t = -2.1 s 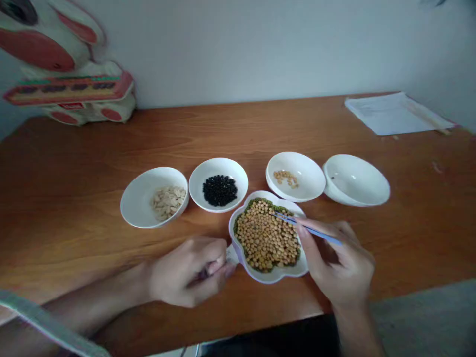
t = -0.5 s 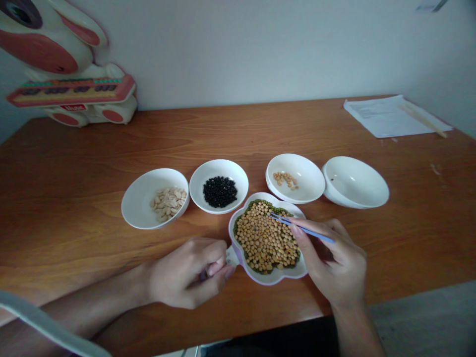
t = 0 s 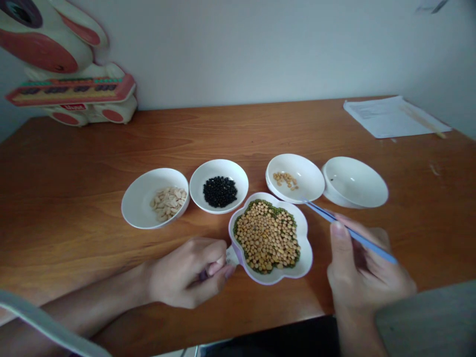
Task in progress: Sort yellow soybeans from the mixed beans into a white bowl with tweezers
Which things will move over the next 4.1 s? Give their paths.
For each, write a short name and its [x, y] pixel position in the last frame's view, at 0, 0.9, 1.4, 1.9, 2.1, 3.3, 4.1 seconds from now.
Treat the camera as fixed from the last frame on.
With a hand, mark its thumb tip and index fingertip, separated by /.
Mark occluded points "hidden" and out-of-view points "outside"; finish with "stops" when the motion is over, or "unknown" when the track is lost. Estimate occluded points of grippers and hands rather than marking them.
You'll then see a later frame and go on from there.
blue tweezers: [350, 232] [301, 227] [321, 229] [316, 223] [304, 222] stops
right hand: [327, 229]/[333, 217] [294, 228]/[290, 217] [307, 228]/[309, 216] [302, 225]/[302, 214] [296, 225]/[295, 215] stops

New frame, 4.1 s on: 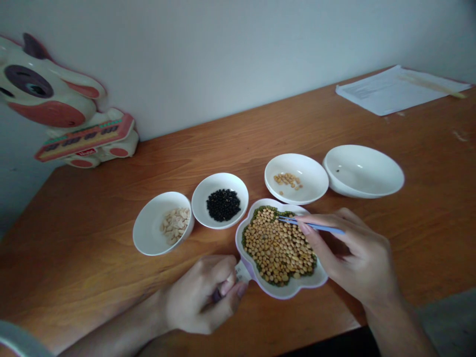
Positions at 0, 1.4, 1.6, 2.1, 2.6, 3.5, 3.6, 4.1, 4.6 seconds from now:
blue tweezers: [311, 226] [359, 217] [358, 221] [306, 224] [309, 224] [362, 221] [363, 226] [330, 235] [328, 234]
right hand: [305, 229]/[300, 221] [336, 219]/[341, 202] [332, 219]/[333, 205] [301, 228]/[294, 217] [303, 227]/[295, 218] [335, 221]/[342, 202] [337, 227]/[346, 210] [318, 236]/[313, 225] [319, 237]/[313, 227]

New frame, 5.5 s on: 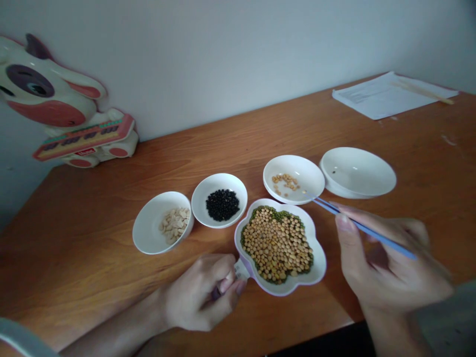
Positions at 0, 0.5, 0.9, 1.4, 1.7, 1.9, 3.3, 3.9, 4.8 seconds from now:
blue tweezers: [363, 227] [337, 244] [325, 238] [322, 237] [322, 237] [322, 237] [323, 239] [350, 232] [322, 233]
right hand: [335, 225]/[348, 207] [323, 239]/[322, 231] [316, 237]/[312, 229] [316, 238]/[311, 231] [315, 238]/[311, 231] [314, 237]/[309, 230] [314, 237]/[308, 232] [329, 228]/[338, 211] [312, 235]/[308, 227]

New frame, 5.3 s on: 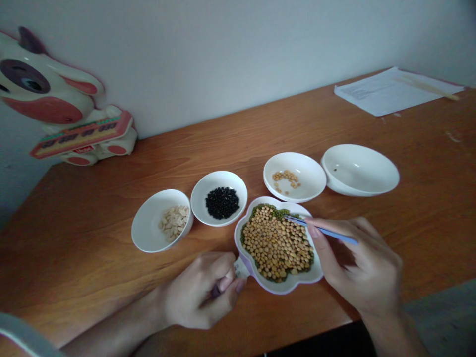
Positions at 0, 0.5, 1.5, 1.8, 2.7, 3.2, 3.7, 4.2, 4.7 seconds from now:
blue tweezers: [321, 230] [321, 230] [326, 232] [346, 226] [319, 233] [322, 232] [320, 233] [355, 227] [346, 236]
right hand: [312, 231]/[307, 222] [312, 231]/[308, 224] [314, 234]/[310, 224] [327, 224]/[329, 208] [311, 233]/[305, 226] [312, 234]/[308, 227] [311, 233]/[306, 226] [332, 224]/[336, 211] [326, 233]/[327, 221]

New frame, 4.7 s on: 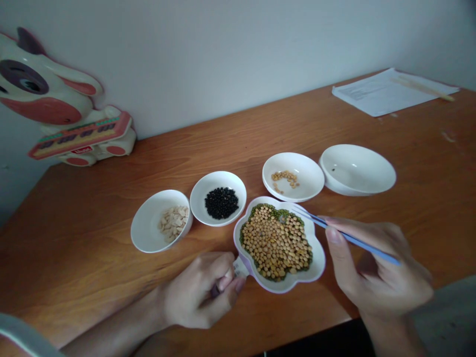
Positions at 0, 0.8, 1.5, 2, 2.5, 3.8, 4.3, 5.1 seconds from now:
blue tweezers: [344, 235] [319, 231] [327, 235] [350, 224] [346, 240] [351, 231] [336, 229] [313, 225]
right hand: [324, 232]/[325, 221] [310, 233]/[305, 226] [314, 235]/[309, 228] [329, 223]/[336, 206] [329, 240]/[329, 230] [330, 227]/[332, 216] [318, 230]/[317, 219] [306, 232]/[302, 220]

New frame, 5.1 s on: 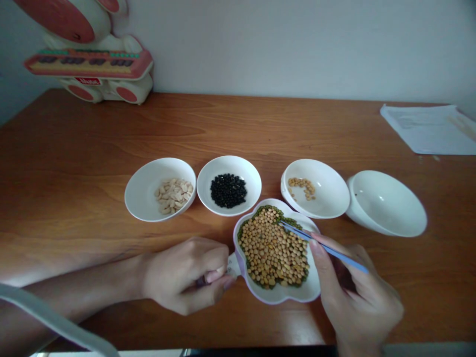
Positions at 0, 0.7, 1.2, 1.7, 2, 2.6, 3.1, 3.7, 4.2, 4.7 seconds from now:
blue tweezers: [323, 246] [321, 247] [322, 247] [377, 253] [379, 257] [313, 236] [319, 236] [309, 235] [311, 235] [380, 243]
right hand: [310, 249]/[313, 238] [308, 248]/[309, 237] [308, 247]/[310, 237] [347, 247]/[354, 237] [344, 246]/[352, 237] [303, 240]/[305, 227] [306, 241]/[310, 227] [299, 239]/[298, 224] [302, 239]/[301, 224] [342, 238]/[358, 221]

